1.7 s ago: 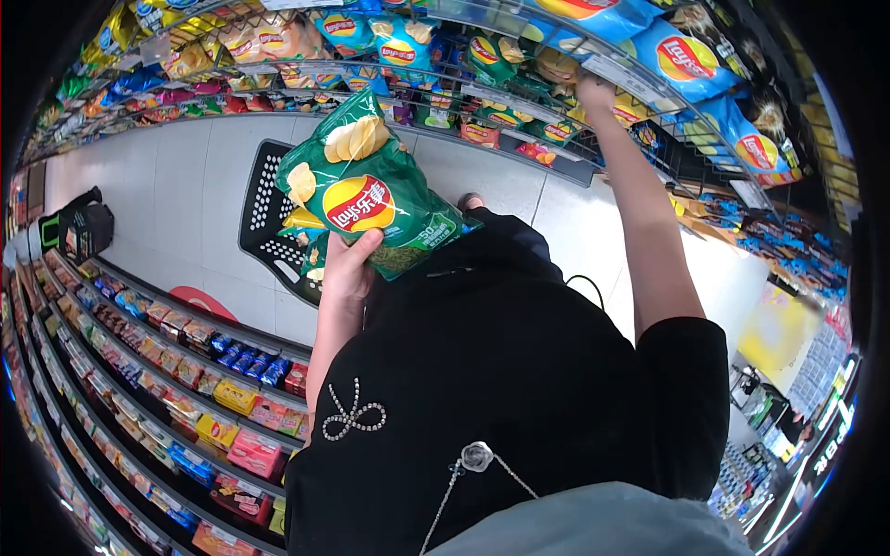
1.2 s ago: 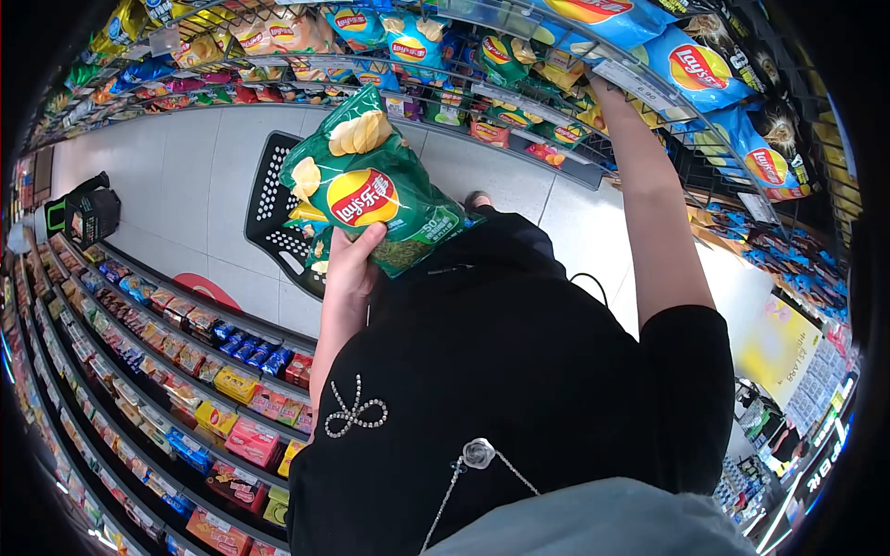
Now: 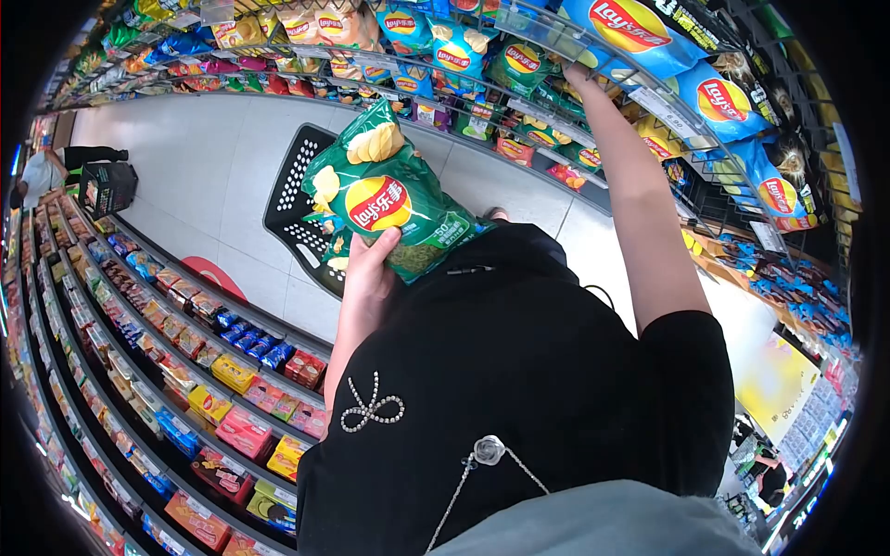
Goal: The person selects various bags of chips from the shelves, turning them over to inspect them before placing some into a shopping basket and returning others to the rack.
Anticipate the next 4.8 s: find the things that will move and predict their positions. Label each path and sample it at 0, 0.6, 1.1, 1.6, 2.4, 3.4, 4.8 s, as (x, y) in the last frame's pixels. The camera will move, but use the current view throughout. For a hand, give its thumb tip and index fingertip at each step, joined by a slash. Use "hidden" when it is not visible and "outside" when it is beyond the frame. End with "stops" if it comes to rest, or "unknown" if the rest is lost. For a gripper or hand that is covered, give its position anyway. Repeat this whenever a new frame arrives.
green Lay's seaweed chip bag: (387, 196) (460, 165) (506, 162) (518, 191) (520, 181) (510, 152) (512, 162)
left hand: (395, 230)/(387, 205) (452, 181)/(431, 148) (502, 247)/(485, 167) (503, 265)/(497, 199) (495, 258)/(491, 187) (481, 211)/(486, 208) (490, 228)/(496, 226)
right hand: (556, 53)/(570, 45) (509, 209)/(510, 146) (539, 210)/(549, 161) (592, 135)/(580, 130) (595, 120)/(586, 123) (533, 164)/(531, 151) (543, 162)/(531, 151)

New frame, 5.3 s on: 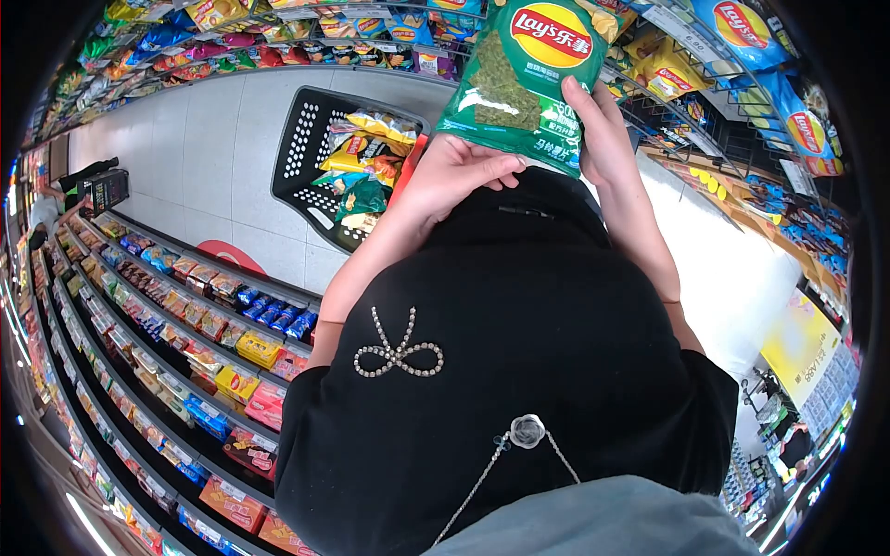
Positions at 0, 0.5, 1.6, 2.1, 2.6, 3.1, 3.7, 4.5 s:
green Lay's seaweed chip bag: (534, 76) (534, 82) (509, 96) (464, 103) (499, 108) (510, 97) (503, 100) (313, 133)
left hand: (510, 158)/(517, 154) (487, 140)/(480, 107) (489, 135)/(468, 103) (450, 104)/(492, 103) (462, 117)/(499, 118) (485, 150)/(467, 95) (482, 139)/(473, 105) (299, 149)/(307, 144)
right hand: (569, 78)/(556, 67) (567, 98)/(560, 73) (533, 145)/(542, 96) (541, 148)/(546, 81) (531, 149)/(511, 107) (521, 146)/(535, 95) (523, 143)/(535, 93) (502, 134)/(496, 104)

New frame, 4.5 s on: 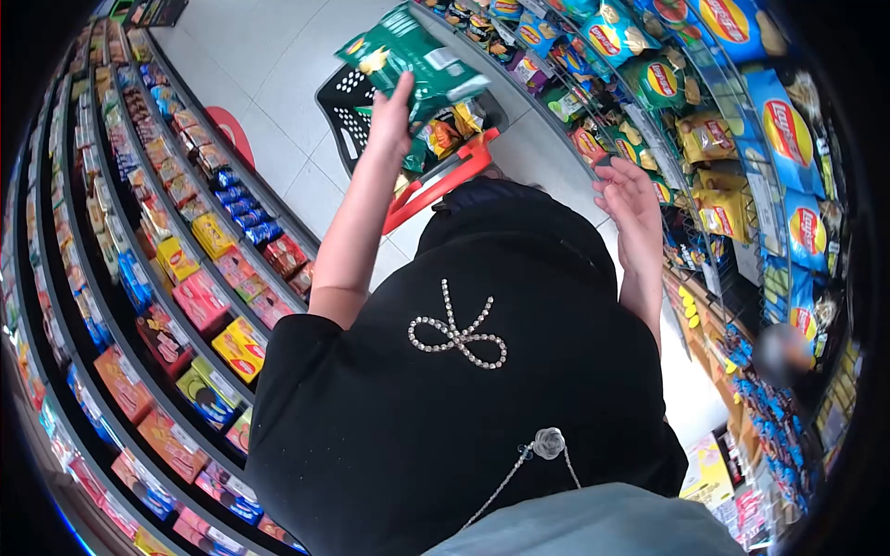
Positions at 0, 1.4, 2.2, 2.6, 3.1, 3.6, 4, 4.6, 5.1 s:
green Lay's seaweed chip bag: (413, 65) (486, 157) stops
black shopping basket with red handle: (399, 128) (421, 107) (430, 115) (444, 123) (469, 138) (475, 152) (456, 160) (452, 172) (450, 165)
left hand: (406, 73)/(410, 73) (460, 180)/(449, 168) (447, 195)/(436, 185) (459, 209)/(449, 202) (472, 233)/(462, 227) (468, 244)/(454, 238) (461, 249)/(448, 241) (430, 250)/(425, 241) (424, 251)/(419, 240)
right hand: (606, 189)/(613, 161) (562, 183)/(563, 162) (470, 193)/(472, 177) (482, 207)/(481, 189) (498, 222)/(496, 213) (499, 235)/(494, 231) (486, 244)/(484, 240) (450, 249)/(452, 244) (443, 249)/(446, 244)

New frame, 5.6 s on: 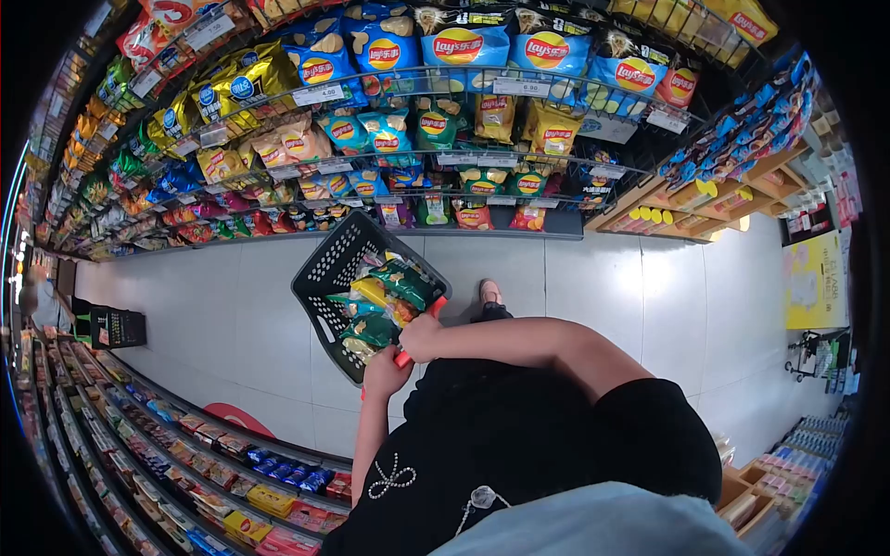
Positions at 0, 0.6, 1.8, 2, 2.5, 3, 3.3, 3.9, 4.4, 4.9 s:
green Lay's seaweed chip bag: (405, 282) (405, 282) (405, 282) (405, 282) (405, 282) (405, 282) (405, 282) (403, 283) (389, 286) (374, 254)
black shopping basket with red handle: (369, 292) (370, 291) (367, 291) (366, 289) (358, 284) (353, 300) (358, 310) (360, 296) (366, 290) (371, 289)
left hand: (412, 360)/(399, 358) (409, 358)/(399, 359) (411, 358)/(399, 359) (411, 354)/(399, 354) (405, 345)/(395, 345) (421, 358)/(412, 350) (401, 338)/(394, 342) (434, 285)/(415, 305) (408, 289)/(400, 291) (387, 291)/(386, 264)
right hand: (419, 351)/(421, 347) (422, 352)/(420, 347) (424, 351)/(424, 344) (425, 347)/(425, 340) (416, 334)/(417, 329) (428, 349)/(429, 338) (437, 363)/(435, 356) (445, 365)/(437, 354) (446, 368)/(440, 354) (468, 255)/(458, 255)

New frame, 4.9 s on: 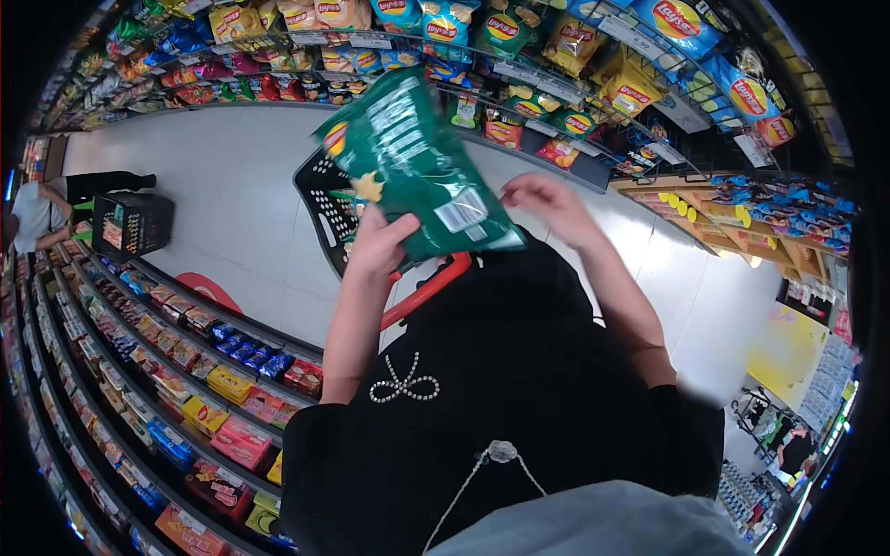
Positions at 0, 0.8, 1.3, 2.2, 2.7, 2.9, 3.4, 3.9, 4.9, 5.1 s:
green Lay's seaweed chip bag: (414, 170) (537, 176) (546, 195) (568, 183) (566, 176) (571, 171) (577, 155) (534, 38) (510, 39) (514, 37)
black shopping basket with red handle: (338, 206) (338, 206) (338, 206) (338, 206) (338, 206) (338, 206) (338, 206) (400, 175) stops
left hand: (416, 217)/(419, 178) (537, 232)/(505, 148) (484, 167)/(526, 166) (550, 227)/(529, 179) (538, 181)/(531, 166) (546, 180)/(536, 157) (530, 203)/(508, 171) (482, 235)/(471, 231) stops
right hand: (518, 195)/(505, 190) (567, 228)/(573, 178) (582, 233)/(567, 181) (595, 201)/(593, 158) (573, 225)/(583, 166) (578, 216)/(585, 165) (575, 180)/(578, 151) (533, 39)/(535, 37) (512, 66)/(532, 60) (484, 136)/(491, 117)

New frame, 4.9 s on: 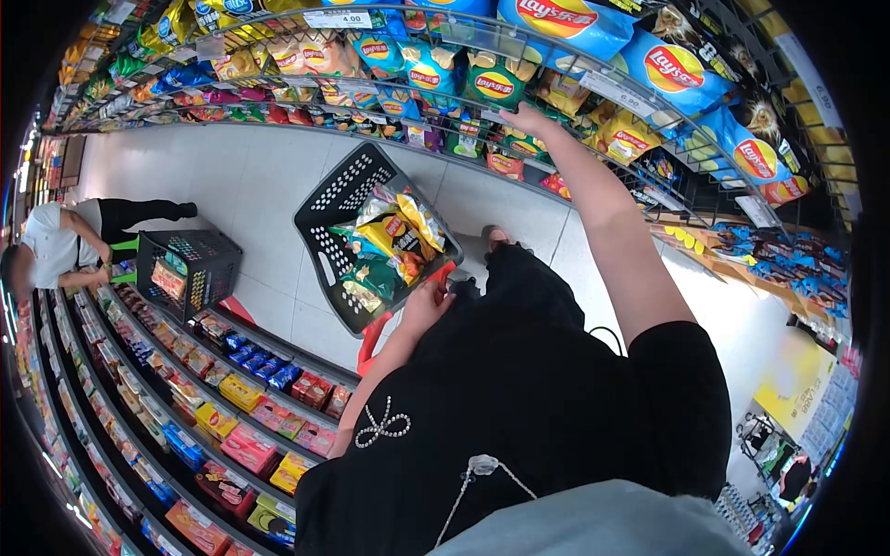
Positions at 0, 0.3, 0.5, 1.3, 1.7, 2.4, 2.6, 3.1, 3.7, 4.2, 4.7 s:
black shopping basket with red handle: (377, 236) (376, 241) (372, 249) (378, 267) (376, 273) (363, 267) (368, 258) (378, 234) (371, 222) (350, 231) (344, 256)
yellow Lay's classic chip bag: (421, 220) (421, 220) (421, 220) (421, 220) (421, 220) (421, 220) (421, 220) (421, 220) (409, 206) (328, 221) (326, 304)
left hand: (452, 298)/(441, 294) (448, 299)/(440, 295) (416, 316)/(415, 314) (383, 356)/(385, 340) (391, 359)/(386, 367) (418, 267)/(397, 260) (428, 243)/(409, 237) (431, 208)/(419, 207) (413, 204)/(411, 206) (355, 212)/(349, 211) (399, 271)/(385, 272)
right hand: (499, 114)/(522, 103) (458, 203)/(467, 181) (417, 321)/(428, 309) (415, 344)/(439, 334) (421, 346)/(446, 341) (420, 350)/(434, 349) (421, 351)/(435, 348) (425, 352)/(436, 347) (420, 332)/(426, 330) (409, 310)/(406, 300) (414, 294)/(443, 230)

